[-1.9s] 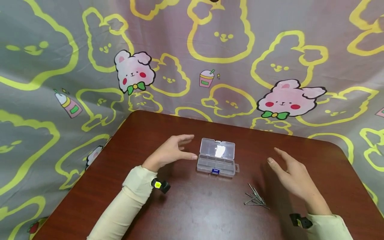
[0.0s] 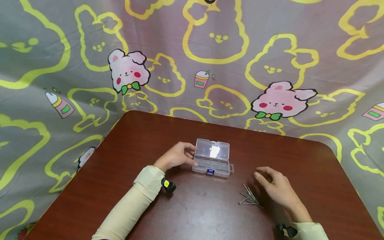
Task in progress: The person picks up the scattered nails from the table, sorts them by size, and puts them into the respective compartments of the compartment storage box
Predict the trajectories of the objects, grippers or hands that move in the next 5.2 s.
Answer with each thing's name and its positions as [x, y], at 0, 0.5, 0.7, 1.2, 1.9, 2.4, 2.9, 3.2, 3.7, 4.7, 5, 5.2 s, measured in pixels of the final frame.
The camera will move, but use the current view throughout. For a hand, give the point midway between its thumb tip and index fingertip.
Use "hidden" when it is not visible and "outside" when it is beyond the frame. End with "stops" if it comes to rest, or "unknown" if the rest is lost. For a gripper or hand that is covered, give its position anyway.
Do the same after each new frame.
long silver nail: [245, 199] [245, 199] [245, 199] [245, 199] [245, 199] [244, 199] [245, 197] [245, 193] [246, 185] [238, 172] [234, 169] [232, 166]
right hand: [255, 171] [253, 183] [253, 187] [253, 194] [251, 196] [252, 197] [253, 195] [254, 193] [253, 187] [245, 173] [241, 170] [239, 167]

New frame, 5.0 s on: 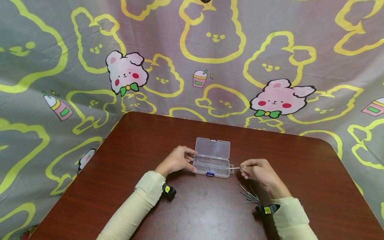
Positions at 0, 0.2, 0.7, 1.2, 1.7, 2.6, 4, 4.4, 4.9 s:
long silver nail: [234, 168] [231, 165] [224, 159] [221, 159] [217, 160] stops
right hand: [241, 169] [239, 166] [232, 161] [228, 159] [222, 159] [226, 159] [239, 178] [240, 184] [239, 187]

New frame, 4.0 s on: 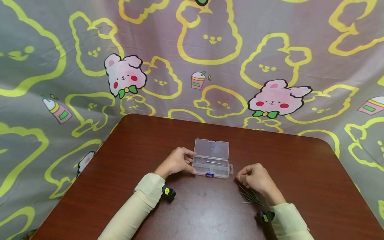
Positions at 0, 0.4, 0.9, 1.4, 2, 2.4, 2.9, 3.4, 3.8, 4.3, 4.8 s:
long silver nail: [243, 189] [243, 189] [241, 188] [242, 188] [245, 182] [244, 181] [237, 170] [233, 165] [231, 162] [225, 160] [222, 159]
right hand: [238, 178] [239, 184] [238, 188] [240, 188] [244, 179] [246, 175] [243, 171] [238, 167] [237, 165] [232, 163] [228, 162]

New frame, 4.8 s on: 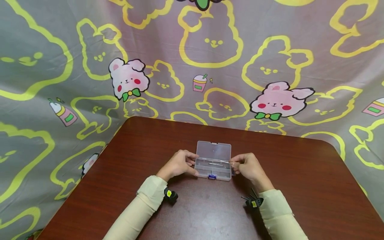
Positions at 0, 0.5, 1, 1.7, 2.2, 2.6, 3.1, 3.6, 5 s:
right hand: [231, 164] [227, 167] [224, 164] [223, 164] [224, 164] [231, 166] [239, 172] [243, 177] [252, 189]

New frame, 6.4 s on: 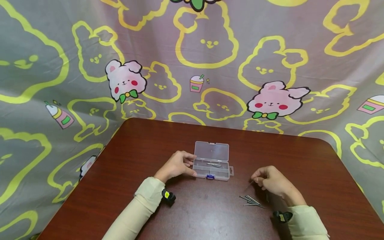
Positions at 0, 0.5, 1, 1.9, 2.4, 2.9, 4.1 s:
long silver nail: [248, 187] [243, 176] [239, 173] [231, 170] [226, 167] [223, 165] [218, 166]
right hand: [254, 181] [250, 178] [246, 176] [237, 172] [233, 170] [231, 168] [224, 166]

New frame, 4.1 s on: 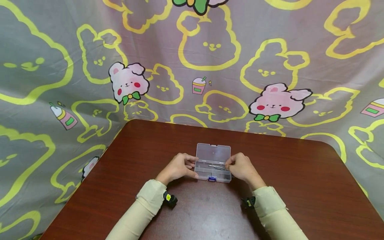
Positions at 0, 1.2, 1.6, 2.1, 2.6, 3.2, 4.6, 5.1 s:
right hand: [226, 168] [238, 172] [243, 176] [249, 181] [255, 186] [263, 191] [270, 201] [270, 197]

